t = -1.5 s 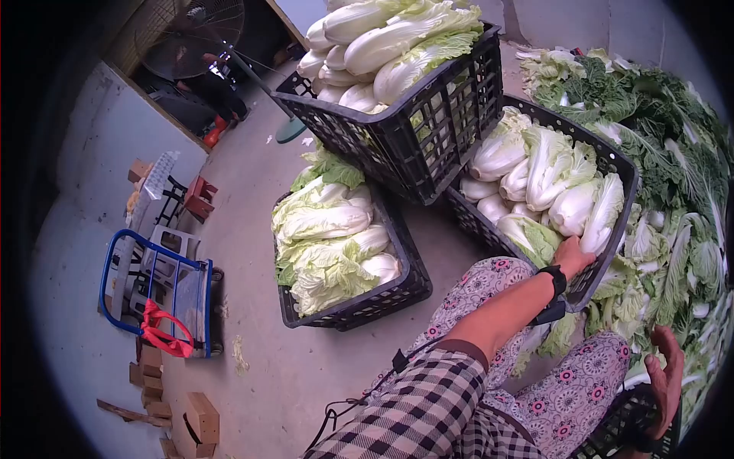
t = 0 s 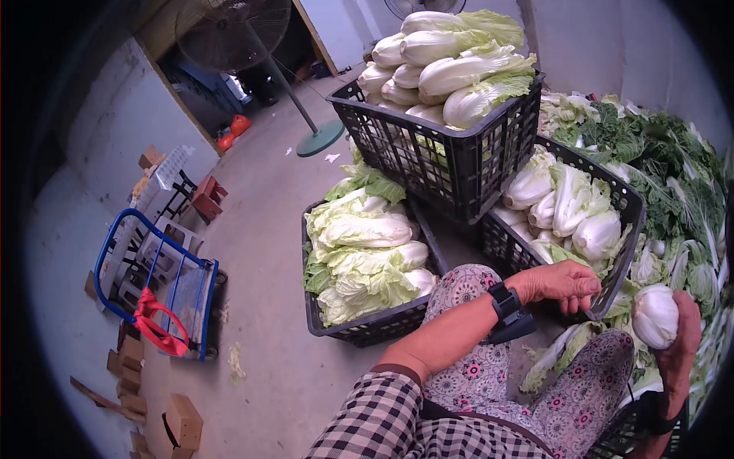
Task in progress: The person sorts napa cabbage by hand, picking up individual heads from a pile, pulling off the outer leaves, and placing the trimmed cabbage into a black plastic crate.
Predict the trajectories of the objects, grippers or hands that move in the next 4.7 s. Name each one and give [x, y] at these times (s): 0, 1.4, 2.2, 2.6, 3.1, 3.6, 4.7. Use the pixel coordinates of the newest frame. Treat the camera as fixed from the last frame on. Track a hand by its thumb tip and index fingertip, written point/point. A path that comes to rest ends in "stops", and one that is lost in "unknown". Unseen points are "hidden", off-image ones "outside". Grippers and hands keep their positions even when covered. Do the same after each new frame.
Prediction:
plump white napa cabbage: [598, 233] [598, 233] [608, 220] [608, 253] [623, 277] [619, 295] hidden
left hand: [598, 282]/[595, 295] [582, 240]/[574, 233] [599, 219]/[586, 199] [613, 261]/[625, 220] [624, 310]/[638, 219] [620, 323]/[642, 233] [601, 276]/[603, 258]
right hand: [661, 329]/[684, 292] [634, 310]/[640, 288] [645, 335]/[655, 313] [615, 304]/[650, 246] [621, 306]/[668, 235] [622, 326]/[654, 257] unknown

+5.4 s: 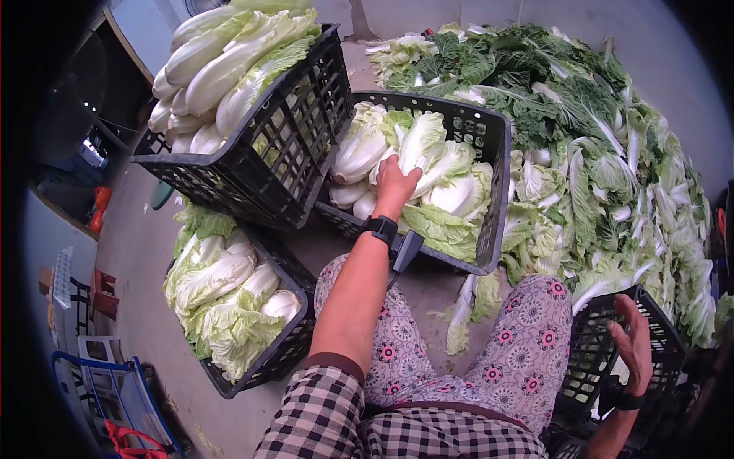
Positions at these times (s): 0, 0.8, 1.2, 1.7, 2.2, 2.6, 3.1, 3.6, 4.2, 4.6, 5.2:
long pale napa cabbage: [420, 143] [418, 144] [508, 211] [575, 269] [707, 350] [629, 372] [650, 364] stops
broad pale napa cabbage: [456, 193] [456, 193] [456, 193] [456, 193] [456, 193] [456, 193] [456, 193] [469, 184] [469, 181] [465, 135] [532, 240]
left hand: [417, 171]/[393, 156] [437, 167]/[425, 166] [484, 197]/[488, 191] [448, 205]/[455, 193] [411, 163]/[418, 159] [417, 164]/[418, 163] [442, 186]/[423, 168] [452, 194]/[435, 186] [463, 188]/[442, 174] [399, 142]/[425, 148] [471, 209]/[496, 208]
right hand: [609, 326]/[621, 299] [588, 317]/[601, 285] [530, 290]/[563, 214] [606, 262]/[639, 230] unknown

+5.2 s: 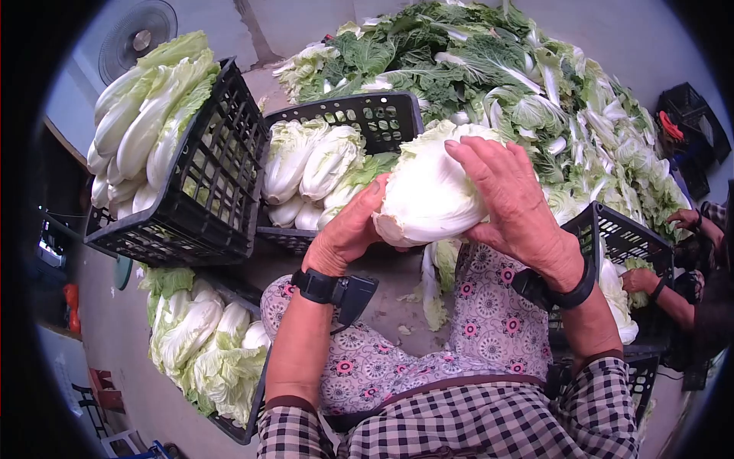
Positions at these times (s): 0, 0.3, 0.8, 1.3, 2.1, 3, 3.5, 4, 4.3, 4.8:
broad pale napa cabbage: [442, 186] [455, 178] [639, 187] [621, 258] stops
crinkled pale napa cabbage: [333, 161] [333, 161] [333, 161] [333, 161] [330, 160] [377, 112] [549, 133] [674, 230] [630, 259] [615, 271]
left hand: [377, 180]/[409, 174] [361, 167]/[389, 162] [366, 163]/[371, 161] [307, 156]/[311, 155] [325, 180]/[307, 183] [333, 130]/[359, 132] [465, 221]/[452, 162] [393, 181]/[389, 163] [340, 163]/[336, 153] [282, 164]/[278, 161]
right hand: [469, 230]/[452, 149] [467, 208]/[477, 136] [649, 203]/[677, 175] [602, 290]/[607, 271] [470, 272]/[458, 240] [474, 233]/[460, 206] [547, 177]/[530, 156] [661, 232]/[657, 232] [618, 274]/[617, 279] [610, 216]/[608, 203]

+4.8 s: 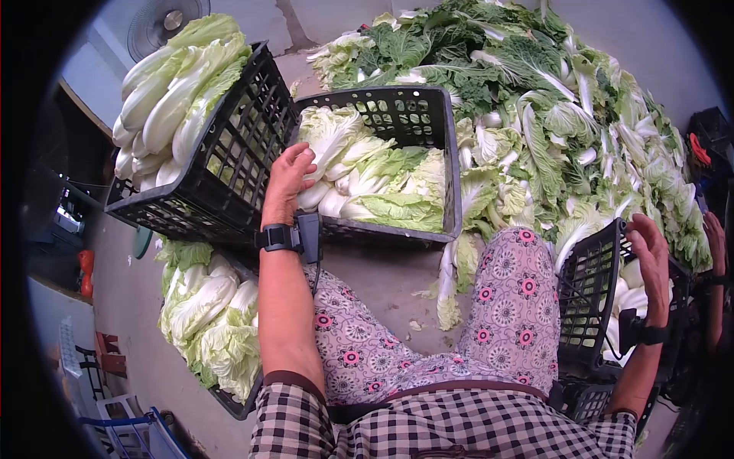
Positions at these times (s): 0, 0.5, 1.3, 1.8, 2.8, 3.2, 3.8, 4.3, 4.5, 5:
large white napa cabbage: [327, 138] [320, 143] [323, 140] [331, 132] [494, 225] [620, 200] [658, 287] [632, 305] stops
left hand: [309, 149]/[306, 146] [314, 183]/[303, 175] [304, 156]/[311, 165] [312, 142]/[318, 151] [530, 285]/[517, 136] [488, 216]/[465, 145] [378, 142]/[375, 128] [376, 198]/[367, 176] [360, 215]/[353, 189] [366, 216]/[355, 191]
right hand: [633, 236]/[633, 222] [494, 280]/[487, 255] [495, 272]/[489, 245] [497, 274]/[492, 245] [501, 281]/[549, 172] [661, 223]/[662, 169] [694, 278]/[690, 268] [675, 272]/[681, 263] [626, 255]/[625, 224] [514, 275]/[510, 248]

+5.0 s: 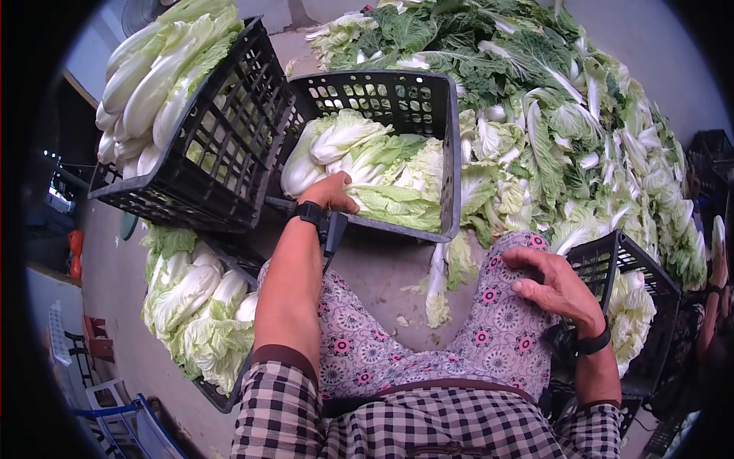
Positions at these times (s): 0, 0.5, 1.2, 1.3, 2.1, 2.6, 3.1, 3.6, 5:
green leafy napa cabbage: [392, 204] [401, 193] [473, 225] [486, 218] [643, 288] stops
thin green-tipped napa cabbage: [381, 158] [381, 158] [381, 158] [381, 158] [381, 158] [381, 158] [383, 156] [399, 129] [679, 303]
left hand: [358, 207]/[347, 179] [391, 192]/[372, 159] [489, 238]/[475, 121] [465, 219]/[448, 122] [372, 137]/[366, 122] [357, 142]/[335, 140] [362, 168]/[349, 173] [371, 129]/[368, 118] [372, 125]/[370, 111]
right hand: [516, 288]/[512, 257] [516, 281]/[512, 250] [467, 230]/[480, 182] [509, 213]/[512, 174] [643, 307]/[656, 281] [527, 293]/[524, 250] [500, 278]/[493, 241] [497, 278]/[493, 237] [674, 303]/[689, 297]

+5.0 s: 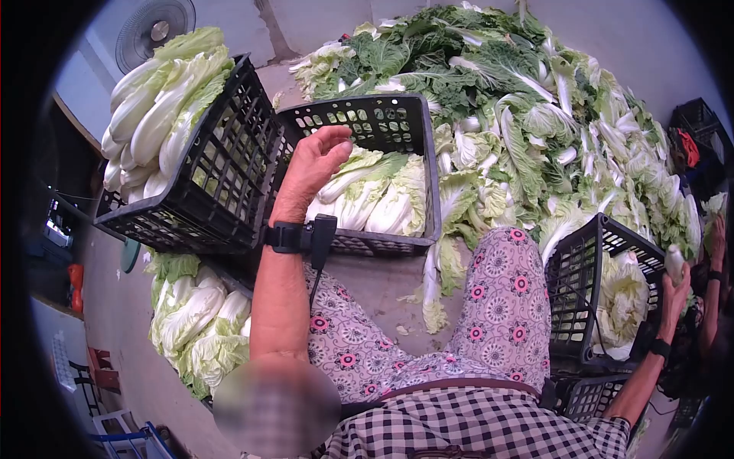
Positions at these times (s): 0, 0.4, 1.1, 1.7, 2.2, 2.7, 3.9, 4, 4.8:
thin green-tipped napa cabbage: [676, 273] [665, 275] [647, 279] [647, 279] [647, 279] [647, 279] [647, 279] [647, 279] hidden
small pale napa cabbage: [358, 161] [358, 161] [333, 158] [343, 157] [348, 154] [346, 152] [604, 173] [639, 179] [641, 269]
left hand: [351, 144]/[349, 133] [319, 148]/[317, 141] [310, 165]/[301, 168] [317, 160]/[319, 168] [337, 161]/[314, 161] [335, 158]/[327, 147] [462, 173]/[459, 109] [462, 158]/[459, 98] [426, 120]/[428, 97]
right hand: [670, 273]/[684, 264] [610, 234]/[613, 214] [430, 208]/[422, 202] [443, 202]/[436, 202] [448, 219]/[442, 214] [452, 219]/[445, 215] [623, 203]/[636, 161] [657, 207]/[673, 178] [643, 255]/[650, 235]

